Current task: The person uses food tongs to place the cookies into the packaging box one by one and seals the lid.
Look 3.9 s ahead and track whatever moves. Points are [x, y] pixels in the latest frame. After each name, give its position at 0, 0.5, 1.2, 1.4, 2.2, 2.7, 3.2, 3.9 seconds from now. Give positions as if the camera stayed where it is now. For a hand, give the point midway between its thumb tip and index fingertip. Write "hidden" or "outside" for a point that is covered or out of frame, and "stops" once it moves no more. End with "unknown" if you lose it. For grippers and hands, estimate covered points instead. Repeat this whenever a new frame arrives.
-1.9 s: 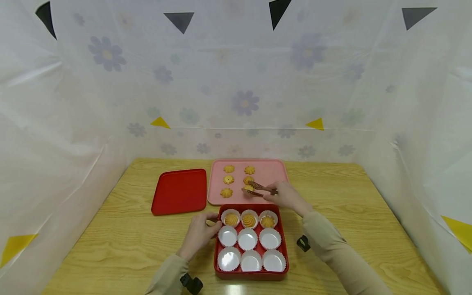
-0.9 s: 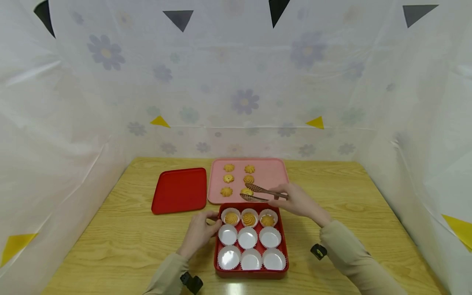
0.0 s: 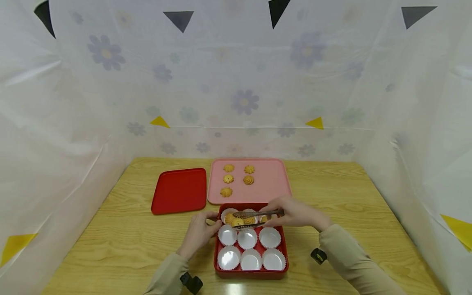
metal food tongs: [257, 217] [249, 223] [246, 226] [246, 226] [250, 220] [258, 205] [266, 193] [263, 183]
pale yellow flower cookie: [237, 222] [232, 229] [229, 232] [229, 232] [228, 237] stops
right hand: [263, 222] [257, 226] [254, 231] [253, 231] [258, 224] [264, 210] [272, 198] [268, 193]

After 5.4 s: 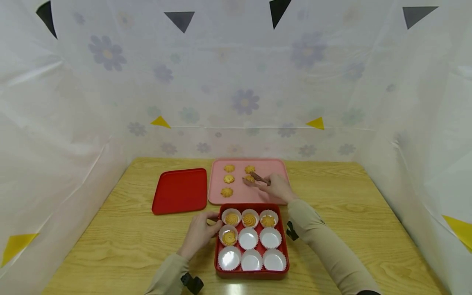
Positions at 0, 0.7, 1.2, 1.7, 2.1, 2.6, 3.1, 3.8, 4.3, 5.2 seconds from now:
metal food tongs: [257, 180] [259, 181] [261, 183] [260, 183] [261, 183] [265, 182] [271, 188] [269, 215] [269, 225] [263, 228]
golden swirl cookie: [249, 179] [250, 178] [252, 182] [252, 182] [252, 182] [253, 179] [253, 183] [249, 217] [251, 234] [248, 238]
right hand: [262, 188] [263, 187] [265, 191] [265, 191] [267, 191] [269, 187] [277, 192] [278, 216] [277, 227] [272, 231]

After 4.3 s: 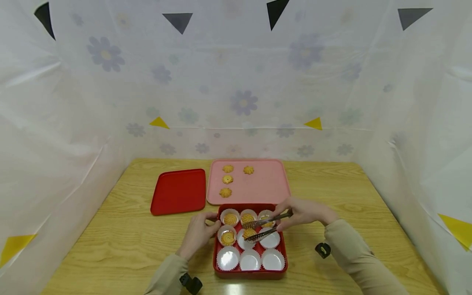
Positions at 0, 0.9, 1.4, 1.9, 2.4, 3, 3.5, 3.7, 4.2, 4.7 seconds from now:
metal food tongs: [267, 225] [261, 228] [261, 227] [257, 228] [260, 226] [261, 223] [263, 200] [267, 188] [273, 180] [270, 176]
right hand: [276, 227] [270, 230] [270, 230] [267, 230] [268, 228] [268, 224] [272, 203] [274, 193] [278, 183] [274, 180]

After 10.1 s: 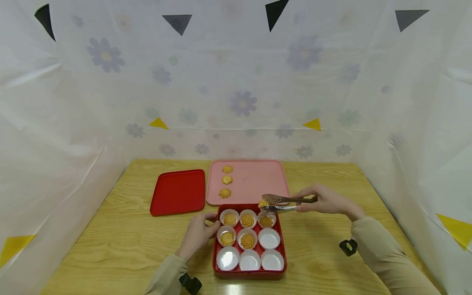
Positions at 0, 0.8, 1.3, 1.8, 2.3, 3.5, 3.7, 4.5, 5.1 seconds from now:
metal food tongs: [287, 202] [286, 220] [283, 224] [279, 226] [279, 225] [277, 210] [273, 203] [253, 191] [240, 192]
golden flower cookie: [263, 204] [268, 230] [268, 236] [268, 236] [268, 237] [269, 241] stops
right hand: [295, 206] [295, 222] [291, 225] [288, 226] [287, 226] [283, 212] [280, 206] [261, 194] [249, 198]

